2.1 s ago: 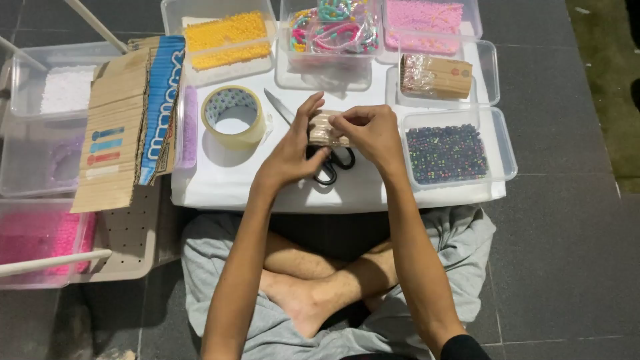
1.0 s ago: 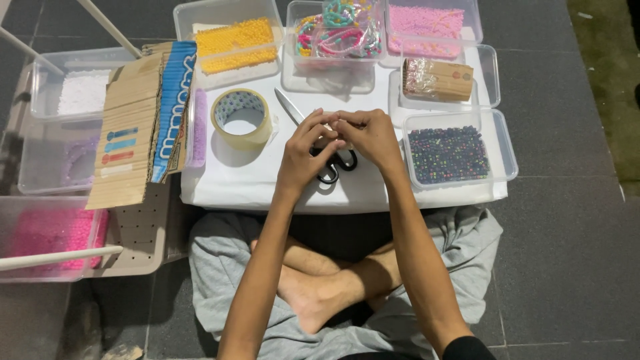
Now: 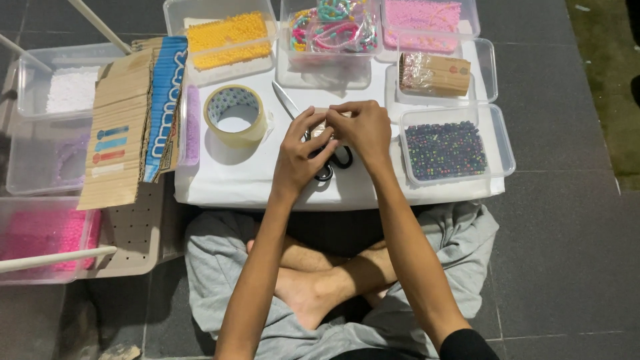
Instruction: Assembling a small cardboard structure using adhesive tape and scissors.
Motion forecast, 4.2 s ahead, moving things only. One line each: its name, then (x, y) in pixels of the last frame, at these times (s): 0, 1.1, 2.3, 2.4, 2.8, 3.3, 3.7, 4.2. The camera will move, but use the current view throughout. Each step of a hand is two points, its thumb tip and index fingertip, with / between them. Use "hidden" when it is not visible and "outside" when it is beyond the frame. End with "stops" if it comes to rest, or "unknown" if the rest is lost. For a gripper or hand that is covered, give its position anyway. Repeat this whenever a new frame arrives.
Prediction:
small taped cardboard piece with blue printed end: (330, 126) (335, 121) (342, 122) (342, 120) (338, 123) (341, 110) stops
roll of clear tape: (235, 116) (235, 116) (235, 116) (235, 116) (235, 116) (238, 117) (254, 121) (275, 129)
left hand: (338, 141)/(336, 131) (320, 130)/(332, 127) (316, 106)/(319, 123) (319, 109)/(321, 120) (310, 119)/(314, 116) (257, 147)/(254, 126) (267, 140)/(247, 129) (278, 133)/(280, 111)
right hand: (324, 112)/(331, 110) (327, 139)/(326, 119) (328, 142)/(324, 127) (330, 142)/(327, 124) (326, 143)/(325, 117) (330, 125)/(340, 87) (288, 166)/(295, 130) (288, 160)/(288, 155)

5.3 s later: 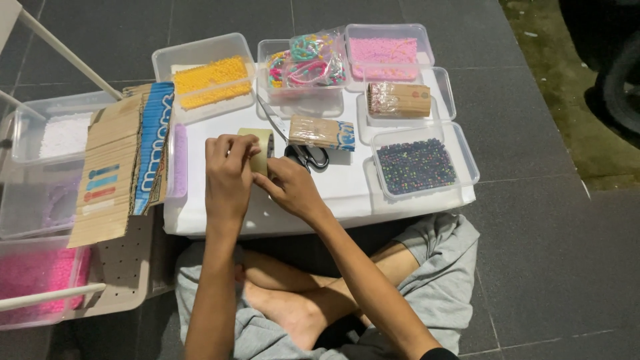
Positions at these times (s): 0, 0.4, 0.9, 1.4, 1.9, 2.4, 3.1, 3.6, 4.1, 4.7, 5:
black-handled scissors: (293, 146) (293, 146) (293, 146) (293, 146) (293, 146) (288, 149) (283, 152) (292, 136) (336, 129) (341, 144) (325, 143)
left hand: (256, 150)/(257, 143) (253, 161)/(260, 159) (264, 158)/(260, 154) (254, 128)/(257, 140) (259, 114)/(255, 112) (266, 119)/(260, 112) (247, 113)/(242, 105) (244, 112)/(241, 104) (252, 115)/(249, 107) (263, 118)/(261, 113) (273, 122)/(271, 116)
right hand: (254, 175)/(266, 180) (253, 172)/(267, 180) (257, 169)/(263, 171) (257, 171)/(266, 176) (257, 191)/(272, 184) (287, 162)/(309, 150) (288, 166)/(301, 179) (328, 145)/(284, 167) (330, 181)/(355, 145) (352, 193)/(374, 156) (338, 188)/(361, 154)

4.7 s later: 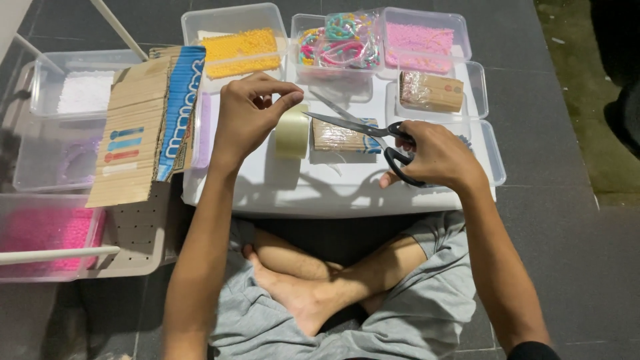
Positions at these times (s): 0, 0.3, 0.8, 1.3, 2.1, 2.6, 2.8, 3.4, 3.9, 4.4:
small taped cardboard piece with blue printed end: (345, 136) (345, 136) (345, 136) (345, 136) (345, 136) (345, 136) (345, 136) (358, 129) (346, 130) (341, 130)
roll of clear tape: (292, 132) (298, 138) (290, 132) (290, 119) (253, 119) stops
black-handled scissors: (374, 132) (360, 129) (349, 115) (371, 143) (343, 93) stops
left hand: (300, 96)/(299, 91) (309, 102)/(308, 95) (271, 99)/(248, 79) (246, 116)/(261, 85) (304, 158)/(279, 120) (353, 147)/(329, 147) (353, 147)/(326, 146) (336, 129)/(320, 107) (331, 130)/(314, 106) (329, 134)/(330, 121)
right hand: (378, 183)/(401, 149) (364, 177)/(390, 145) (363, 138)/(375, 122) (352, 155)/(371, 154) (353, 112)/(357, 96) (348, 131)/(344, 134) (348, 146)/(345, 139) (351, 116)/(352, 109) (336, 122)/(339, 114) (333, 122)/(345, 113)

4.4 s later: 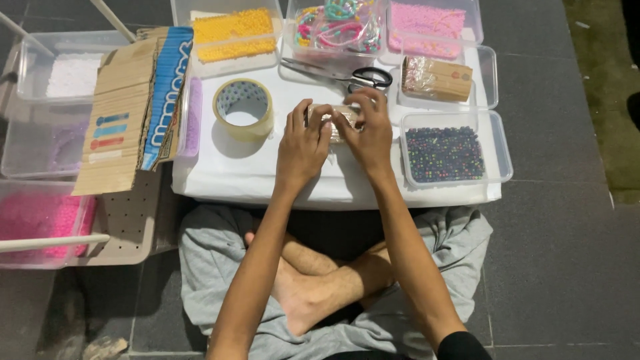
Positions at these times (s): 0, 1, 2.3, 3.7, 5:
small taped cardboard piece with blue printed end: (334, 123) (336, 128) (343, 133) (337, 128) (349, 127)
roll of clear tape: (244, 109) (244, 109) (244, 109) (243, 106) (309, 114)
left hand: (328, 125)/(329, 112) (321, 132)/(329, 116) (346, 162)/(334, 111) (299, 135)/(308, 105) (293, 93)/(292, 97)
right hand: (332, 112)/(345, 103) (333, 152)/(327, 125) (336, 151)/(336, 113) (336, 149)/(338, 118) (299, 150)/(313, 113)

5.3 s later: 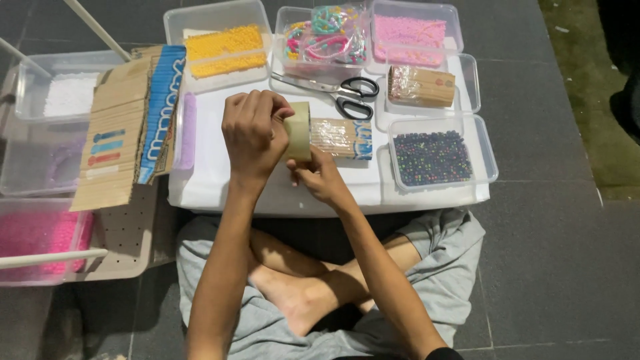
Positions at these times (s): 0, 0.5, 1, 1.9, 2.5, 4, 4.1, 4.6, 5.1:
roll of clear tape: (296, 131) (291, 139) (285, 135) (284, 138) (278, 136) (280, 124) (278, 120) (275, 119) (271, 119)
black-handled scissors: (333, 91) (333, 91) (333, 91) (333, 91) (333, 91) (328, 87) (328, 88) (344, 104) (346, 101)
left hand: (298, 105)/(284, 113) (291, 89)/(298, 94) (275, 106)/(279, 104) (277, 111)/(279, 114) (267, 81)/(268, 81) (287, 95)/(284, 92) (285, 96)/(283, 92) (278, 88)/(275, 85) (271, 88)/(271, 88)
right hand: (289, 164)/(289, 159) (295, 175)/(288, 168) (288, 169)/(279, 160) (297, 175)/(285, 165) (300, 182)/(284, 168) (356, 100)/(339, 79) (357, 102)/(336, 77) (354, 136)/(359, 95) (355, 124)/(357, 100)

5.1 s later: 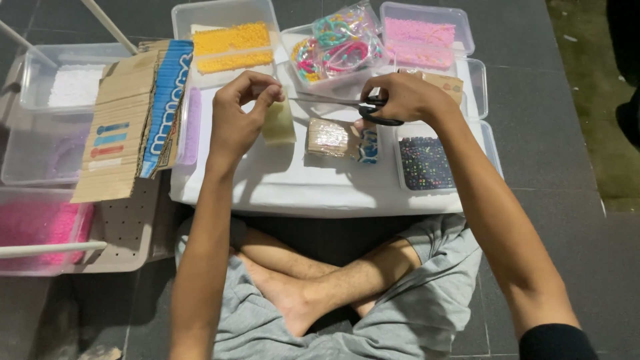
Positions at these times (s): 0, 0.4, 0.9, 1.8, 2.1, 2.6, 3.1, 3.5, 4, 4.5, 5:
roll of clear tape: (279, 119) (280, 128) (281, 130) (278, 133) (278, 134) (280, 134) (280, 133) (279, 133) (279, 131) (289, 135) (291, 133)
black-handled scissors: (357, 104) (333, 101) (349, 106) (319, 99) (319, 99) (319, 99) (319, 99) (330, 101) (326, 105) (340, 107) (379, 122)
clear box with bag of colorful bracelets: (335, 52) (329, 48) (329, 48) (324, 50) (325, 45) (329, 39) stops
left hand: (280, 87)/(280, 86) (286, 96)/(287, 94) (288, 98)/(291, 96) (288, 103)/(288, 100) (288, 106)/(290, 103) (290, 107)/(291, 103) (289, 109)/(289, 104) (286, 107)/(286, 104) (289, 107)/(291, 96) (292, 110)/(297, 82) (295, 108)/(303, 86)
right hand: (361, 128)/(365, 103) (324, 120)/(344, 119) (346, 119)/(366, 123) (338, 73)/(332, 60) (303, 74)/(305, 67) (299, 60)/(303, 63) (300, 62)/(302, 60) (305, 95)/(306, 82) (355, 110)/(346, 102) (355, 124)/(348, 100) (383, 160)/(394, 119)

